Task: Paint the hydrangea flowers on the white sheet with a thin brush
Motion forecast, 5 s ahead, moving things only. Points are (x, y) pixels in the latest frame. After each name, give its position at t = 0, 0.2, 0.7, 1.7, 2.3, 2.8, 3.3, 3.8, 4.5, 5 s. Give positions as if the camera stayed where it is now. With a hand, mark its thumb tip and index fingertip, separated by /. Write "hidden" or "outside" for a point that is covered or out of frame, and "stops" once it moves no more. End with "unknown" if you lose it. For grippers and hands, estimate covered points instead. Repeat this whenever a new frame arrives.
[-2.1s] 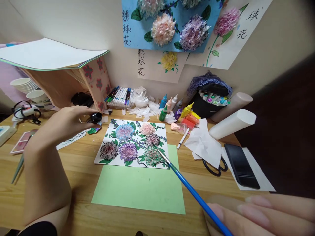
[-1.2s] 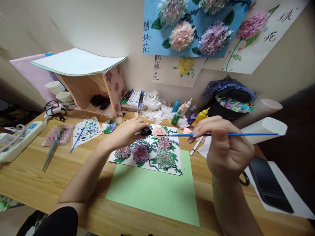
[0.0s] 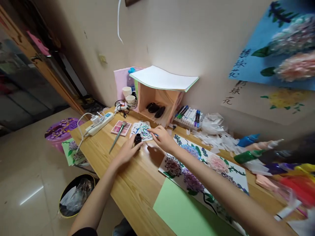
thin blue paintbrush: (155, 135) (147, 135) (141, 135) hidden (144, 138) (159, 149) stops
black paint bottle: (137, 139) (140, 141) (139, 142) (139, 142) (140, 143) (144, 133) (168, 129) (163, 129) (193, 139) (246, 153)
paint bottle nozzle cap: hidden hidden hidden hidden hidden hidden hidden hidden (212, 139) (295, 158)
left hand: (143, 142)/(142, 138) (142, 143)/(141, 142) (141, 143)/(139, 143) (141, 143)/(139, 142) (141, 143)/(140, 142) (148, 136)/(147, 132) (177, 134)/(173, 131) (170, 133)/(168, 130) (204, 148)/(207, 141) (279, 171)/(282, 171)
right hand: (150, 134)/(145, 132) (146, 135)/(141, 133) (146, 143)/(146, 146) (151, 124)/(150, 130) (145, 151)/(145, 149) (166, 150)/(163, 151) (184, 131)/(181, 131) (176, 127)/(176, 129) (220, 139)/(216, 140) (293, 165)/(284, 157)

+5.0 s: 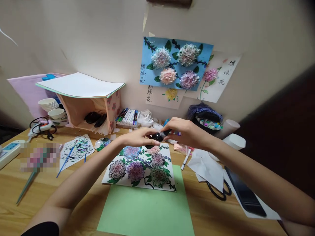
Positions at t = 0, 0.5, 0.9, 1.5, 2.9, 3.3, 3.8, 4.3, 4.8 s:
black paint bottle: (157, 137) (173, 150) (175, 141) (178, 119) (180, 126) stops
paint bottle nozzle cap: (165, 133) (181, 148) (184, 133) (188, 116) (183, 121) stops
green paint bottle: (167, 136) (167, 136) (167, 136) (167, 136) (167, 136) (156, 134) (138, 132) (95, 138) (99, 139)
left hand: (160, 144)/(165, 142) (180, 159)/(178, 155) (179, 148)/(175, 143) (186, 123)/(182, 122) (140, 115)/(141, 117) (127, 120)/(130, 121) (100, 141)/(103, 136) (96, 137)/(95, 133) (99, 140)/(98, 135)
right hand: (163, 138)/(161, 134) (180, 152)/(184, 148) unknown

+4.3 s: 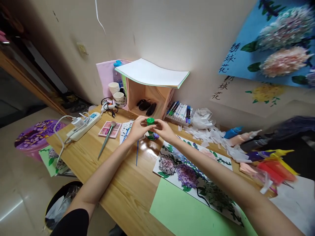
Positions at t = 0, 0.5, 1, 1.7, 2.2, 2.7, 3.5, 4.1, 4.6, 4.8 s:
thin blue paintbrush: (137, 153) (137, 153) (137, 153) (137, 153) (137, 153) (137, 153) (137, 153) (137, 153) (138, 146) (138, 144)
green paint bottle: (151, 125) (152, 126) (153, 125) (153, 125) (153, 125) (154, 123) (240, 129) (220, 138) (220, 143) (220, 143)
left hand: (156, 125)/(153, 121) (155, 128)/(153, 122) (155, 126)/(155, 121) (155, 127)/(155, 122) (154, 127)/(155, 123) (157, 125)/(157, 117) (266, 138)/(255, 131) (234, 142)/(225, 139) (150, 145)/(144, 146) (136, 152)/(133, 154)
right hand: (149, 129)/(150, 123) (149, 130)/(153, 126) (150, 128)/(155, 126) (149, 128)/(155, 126) (150, 129)/(155, 127) (150, 128)/(156, 124) (264, 137)/(248, 137) outside/(283, 174) (237, 183)/(226, 186) (184, 162)/(181, 168)

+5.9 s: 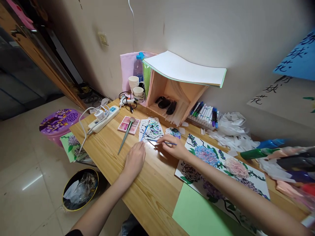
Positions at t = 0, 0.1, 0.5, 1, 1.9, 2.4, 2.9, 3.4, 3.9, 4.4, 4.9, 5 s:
thin blue paintbrush: (161, 142) (162, 141) (162, 143) (164, 147) (168, 145) (168, 144) (170, 144) (188, 147) (147, 183) outside outside outside
thin blue paintbrush: (144, 134) (144, 134) (143, 134) (136, 129) (123, 134) stops
paint-stained tissue: (151, 129) (151, 129) (151, 129) (151, 129) (151, 129) (149, 135) (156, 134) (157, 134) (96, 168) (19, 227) outside outside
left hand: (144, 149)/(146, 144) (144, 148)/(145, 144) (141, 142)/(140, 141) (130, 141)/(131, 142) (142, 137)/(140, 132) (138, 138)/(141, 137) (152, 132)/(158, 126) (153, 132)/(157, 128) (100, 172)/(96, 161) (29, 221)/(28, 215) (17, 218)/(9, 222) (15, 219)/(7, 221)
right hand: (163, 143)/(158, 144) (165, 143)/(159, 145) (166, 146)/(160, 147) (167, 150)/(161, 149) (169, 145)/(163, 143) (170, 145)/(164, 146) (170, 146)/(163, 146) (185, 147)/(176, 145) (154, 173)/(142, 174) outside outside outside

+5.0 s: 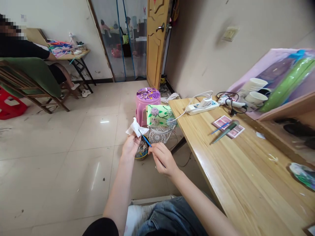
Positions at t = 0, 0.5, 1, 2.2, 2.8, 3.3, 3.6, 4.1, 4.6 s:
thin blue paintbrush: (148, 142) (160, 142) (189, 143) hidden hidden hidden hidden hidden hidden
paint-stained tissue: (136, 128) (134, 137) hidden hidden hidden hidden hidden hidden hidden
right hand: (155, 154)/(148, 156) (160, 144)/(152, 144) (186, 143)/(178, 141) unknown

